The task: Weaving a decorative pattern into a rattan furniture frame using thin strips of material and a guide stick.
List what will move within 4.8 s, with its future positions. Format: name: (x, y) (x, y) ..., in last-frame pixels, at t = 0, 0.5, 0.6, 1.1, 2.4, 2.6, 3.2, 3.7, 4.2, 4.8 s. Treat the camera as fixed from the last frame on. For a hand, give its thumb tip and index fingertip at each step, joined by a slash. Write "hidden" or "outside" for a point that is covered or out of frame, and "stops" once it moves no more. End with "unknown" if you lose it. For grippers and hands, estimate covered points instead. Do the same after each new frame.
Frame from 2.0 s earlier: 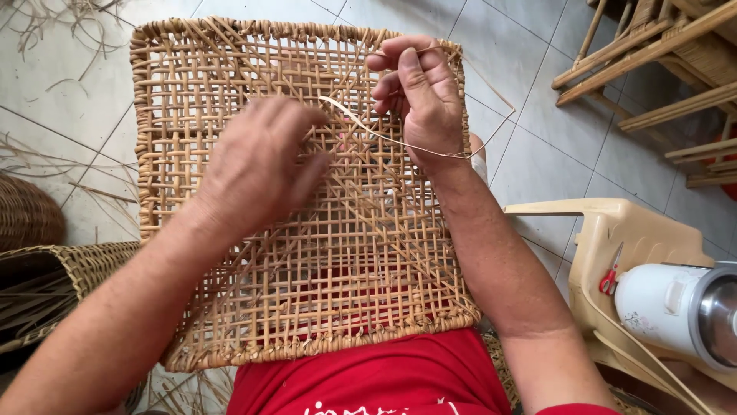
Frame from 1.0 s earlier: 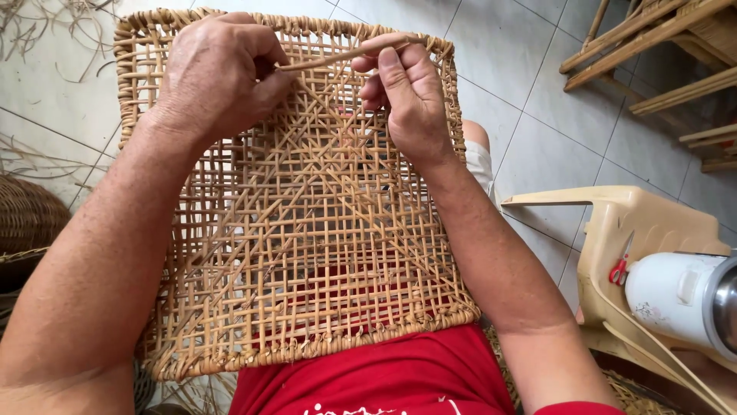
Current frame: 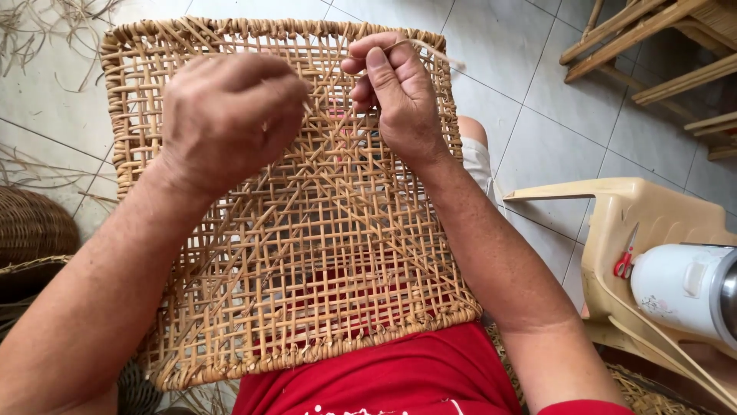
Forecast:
thin rattan strip: (438, 53) (422, 183) (423, 184) (429, 179) (404, 143) (390, 143) (310, 163) (428, 154) (367, 130) (326, 141)
left hand: (305, 82)/(302, 87) (312, 194)/(346, 152) (319, 194)/(348, 154) (329, 201)/(359, 162) (331, 208)/(358, 164) (333, 206)/(360, 164) (318, 208)/(363, 163) (337, 204)/(359, 164) (335, 203)/(359, 164) (330, 203)/(359, 162)
right hand: (372, 56)/(353, 52) (363, 67)/(345, 68) (362, 67)/(344, 69) (361, 73)/(341, 74) (332, 91)/(323, 94) (315, 88)/(317, 87) (267, 111)/(260, 108) (333, 81)/(323, 88) (306, 77)/(310, 81) (276, 88)/(278, 89)

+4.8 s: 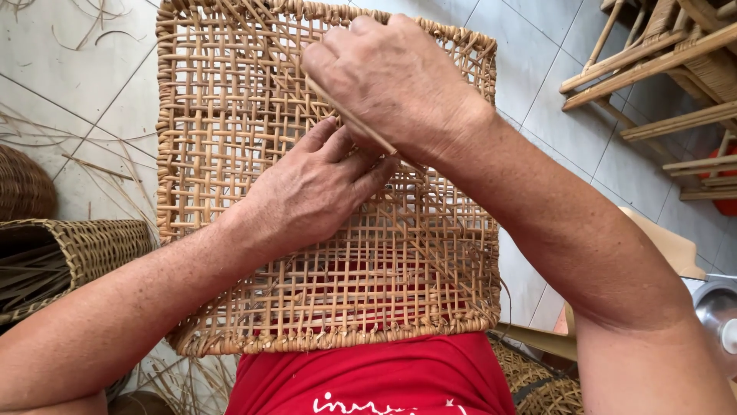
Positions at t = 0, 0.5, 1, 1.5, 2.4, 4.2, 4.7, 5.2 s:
thin rattan strip: (368, 131) (448, 110) (486, 161) (475, 159) (437, 126) (317, 51) (327, 45) (337, 39)
left hand: (363, 194)/(398, 157) (371, 200)/(397, 156) (355, 184)/(398, 147) (340, 90)/(333, 63) (316, 37)/(306, 42) outside/(220, 24) unknown
right hand: (327, 72)/(329, 72) (365, 54)/(361, 63) (399, 77)/(384, 84) (394, 87)/(378, 89) (370, 83)/(368, 79) (363, 80)/(361, 81) (372, 73)/(369, 72) (363, 66)/(359, 53)

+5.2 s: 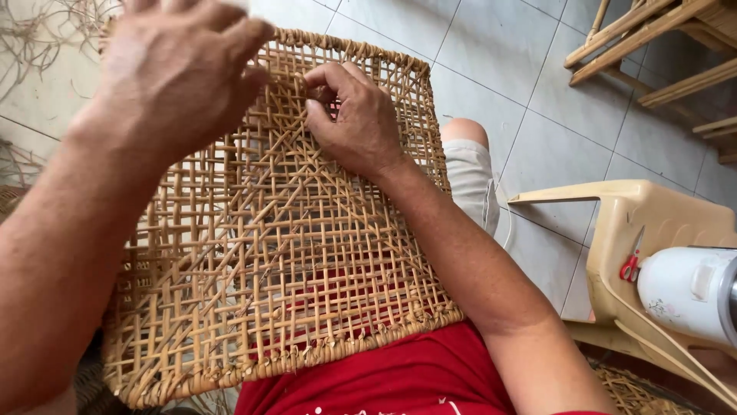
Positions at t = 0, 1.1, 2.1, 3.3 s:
square woven rattan panel: (276, 202) (278, 207) (297, 203) (309, 199)
thin rattan strip: (288, 78) (238, 51) (238, 63) (230, 68)
left hand: (278, 90)/(260, 43) (212, 31)/(185, 36) (247, 50)/(204, 60) (240, 55)/(201, 68)
right hand: (313, 101)/(309, 90) (320, 107)/(306, 104) (322, 124)/(305, 111) (349, 116)/(326, 109)

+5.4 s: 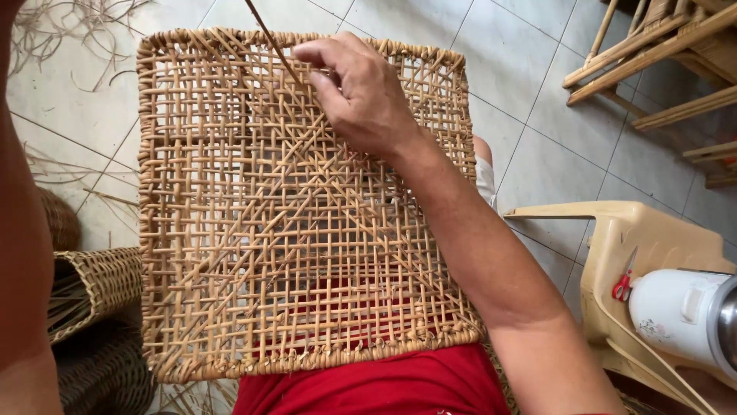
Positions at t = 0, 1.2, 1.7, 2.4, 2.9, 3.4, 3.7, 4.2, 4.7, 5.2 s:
square woven rattan panel: (306, 202) (297, 213) (297, 213) (297, 213) (297, 213) (291, 210) (296, 208) (293, 207) (274, 210) (274, 210)
thin rattan strip: hidden (364, 21) (387, 67) (426, 112) (401, 132) (423, 150) (420, 151) (419, 154) (435, 122) (420, 123)
right hand: (313, 78)/(297, 57) (325, 63)/(326, 68) (332, 31)/(320, 17) (336, 23)/(316, 9) (339, 35)/(317, 22) (358, 57)/(342, 52) (356, 68)/(342, 66) (359, 72)/(344, 67) (371, 65)/(354, 60) (365, 52)/(349, 51)

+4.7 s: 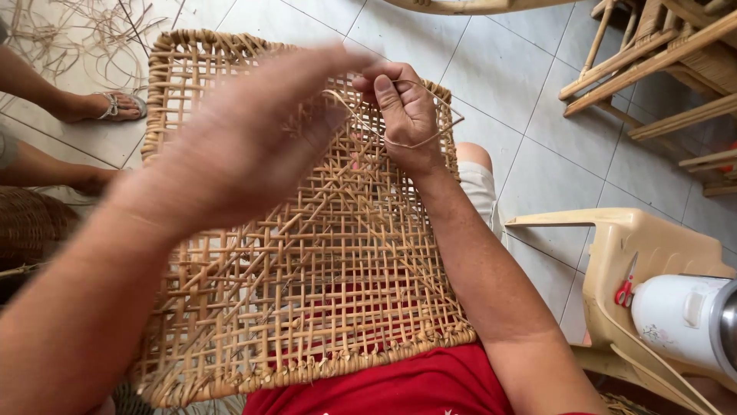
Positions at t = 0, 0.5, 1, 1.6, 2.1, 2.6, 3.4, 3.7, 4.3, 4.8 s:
square woven rattan panel: (299, 213) (299, 213) (304, 208) (310, 203) (310, 203) (316, 203) stops
thin rattan strip: (438, 134) (425, 135) (416, 166) (409, 168) (404, 169) (406, 157) (327, 126) (335, 107) (395, 138) (418, 154)
left hand: (340, 120)/(375, 62) (268, 94)/outside (364, 205)/(379, 154) (365, 206)/(377, 162) (363, 210)/(377, 163) (362, 205)/(382, 159) (358, 204)/(385, 155) (362, 204)/(382, 152) (365, 206)/(385, 152) (302, 96)/(294, 67)
right hand: (379, 81)/(363, 76) (374, 70)/(359, 69) (376, 83)/(366, 72) (377, 90)/(358, 77) (371, 93)/(354, 73) (356, 84)/(342, 92) (298, 86)/(314, 93) (292, 60)/(295, 66) (331, 75)/(325, 86) (346, 99)/(329, 104)

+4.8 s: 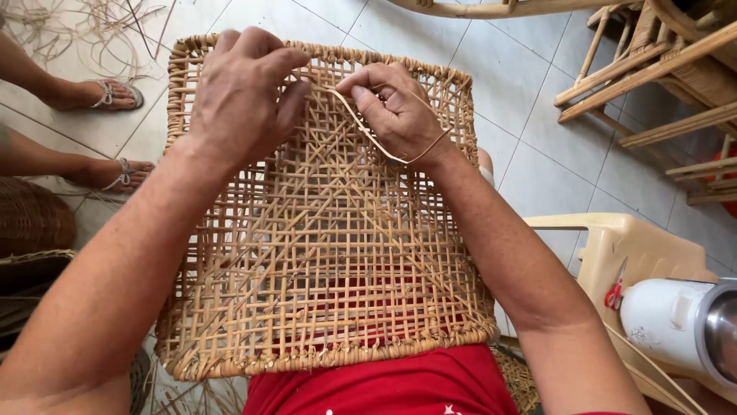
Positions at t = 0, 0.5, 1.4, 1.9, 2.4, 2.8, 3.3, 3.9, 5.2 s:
square woven rattan panel: (325, 203) (327, 202) (326, 207) (331, 213) (320, 216) (332, 219) stops
thin rattan strip: (432, 146) (431, 145) (414, 134) (263, 37) (249, 11) (294, 71) (275, 51) (230, 26) (202, 23)
left hand: (312, 87)/(304, 57) (322, 91)/(305, 75) (311, 74)/(299, 81) outside/(213, 2) outside (283, 51)/(265, 56) (259, 10)/(240, 30) (251, 13)/(240, 35) (284, 64)/(265, 68)
right hand: (355, 90)/(339, 95) (363, 91)/(346, 93) (340, 86)/(326, 86) (337, 85)/(329, 70) (316, 85)/(322, 57) (321, 91)/(311, 78) (330, 94)/(320, 65) (310, 85)/(317, 90) (324, 93)/(332, 103)

